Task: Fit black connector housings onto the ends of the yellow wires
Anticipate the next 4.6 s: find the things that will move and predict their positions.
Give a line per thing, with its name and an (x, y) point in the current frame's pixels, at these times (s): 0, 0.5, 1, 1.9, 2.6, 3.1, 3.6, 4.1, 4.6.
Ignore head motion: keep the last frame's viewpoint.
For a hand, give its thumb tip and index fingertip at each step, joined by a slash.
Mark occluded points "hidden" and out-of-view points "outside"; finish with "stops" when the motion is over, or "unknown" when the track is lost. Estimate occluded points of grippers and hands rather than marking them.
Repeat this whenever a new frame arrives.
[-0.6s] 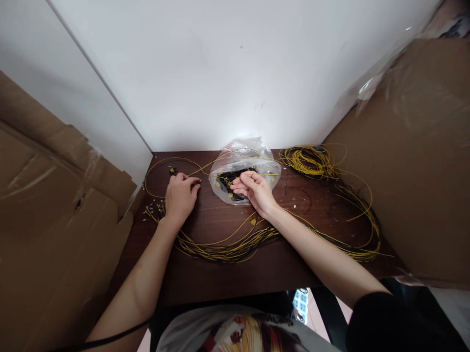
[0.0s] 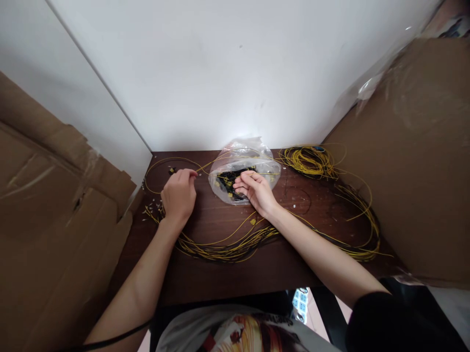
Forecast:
thin yellow wire: (189, 161) (204, 157) (200, 196) (230, 212) (234, 197) stops
small black connector housing: hidden (254, 173) (267, 176) (240, 183) (231, 191) stops
left hand: (195, 177)/(199, 176) (189, 174)/(189, 166) (150, 161)/(154, 166) (219, 184)/(222, 179) (235, 197)/(235, 196) (233, 193)/(235, 198) (233, 193)/(234, 202) (234, 193)/(236, 205) (235, 193)/(237, 199)
right hand: (242, 175)/(242, 177) (253, 167)/(255, 170) (260, 166)/(260, 169) (241, 179)/(241, 178) (233, 186)/(235, 185) (239, 178)/(242, 179) (233, 185)/(232, 183) (239, 179)/(238, 178) (235, 184)/(234, 178)

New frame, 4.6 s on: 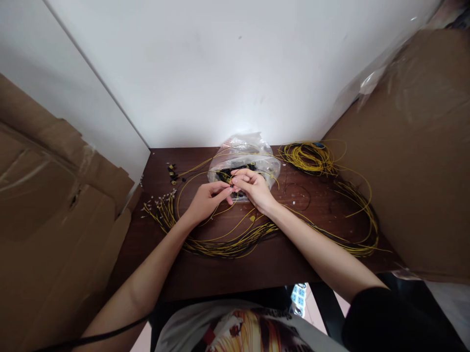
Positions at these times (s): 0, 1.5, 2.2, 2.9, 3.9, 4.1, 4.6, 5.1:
thin yellow wire: (235, 192) (239, 197) (238, 180) (241, 179) (241, 177) stops
small black connector housing: (232, 187) (250, 179) (230, 187) (232, 189) (227, 186) stops
left hand: (234, 190)/(235, 196) (234, 199)/(235, 202) (233, 190)/(235, 196) stops
right hand: (234, 181)/(233, 174) (251, 169)/(251, 164) (232, 183)/(233, 181) (238, 175)/(241, 173) (238, 173)/(238, 177) (238, 175)/(235, 177) (239, 174)/(239, 179) (234, 180)/(233, 182)

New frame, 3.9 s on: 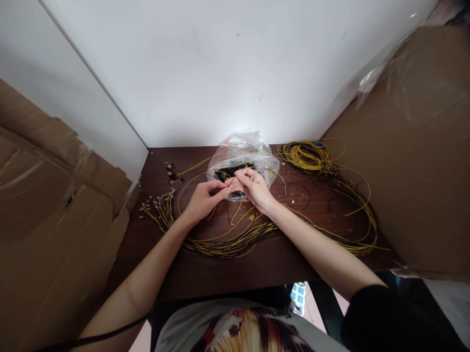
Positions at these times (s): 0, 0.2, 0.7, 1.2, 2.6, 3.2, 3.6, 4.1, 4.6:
left hand: (231, 190)/(231, 194) (232, 191)/(231, 194) (232, 191)/(230, 196) (232, 191)/(230, 198) (233, 191)/(231, 197) (232, 191)/(230, 198) (232, 192)/(231, 197) (231, 189)/(229, 197) (203, 181)/(206, 169)

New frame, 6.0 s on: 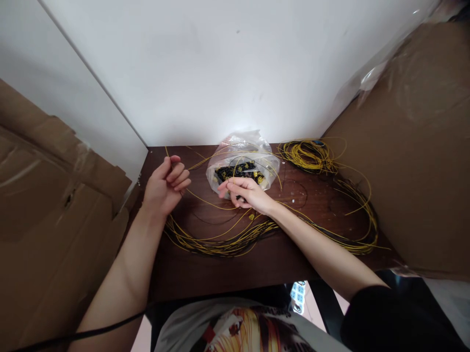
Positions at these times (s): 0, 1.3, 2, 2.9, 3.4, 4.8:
thin yellow wire: (209, 203) (223, 204) (238, 174) stops
left hand: (173, 155)/(180, 162) (190, 169)/(188, 152) (231, 195)/(230, 198) (228, 187)/(229, 198) (227, 188)/(227, 199) (227, 187)/(225, 200)
right hand: (228, 185)/(219, 190) (229, 183)/(227, 185) (229, 184)/(225, 185) (231, 180)/(228, 179) stops

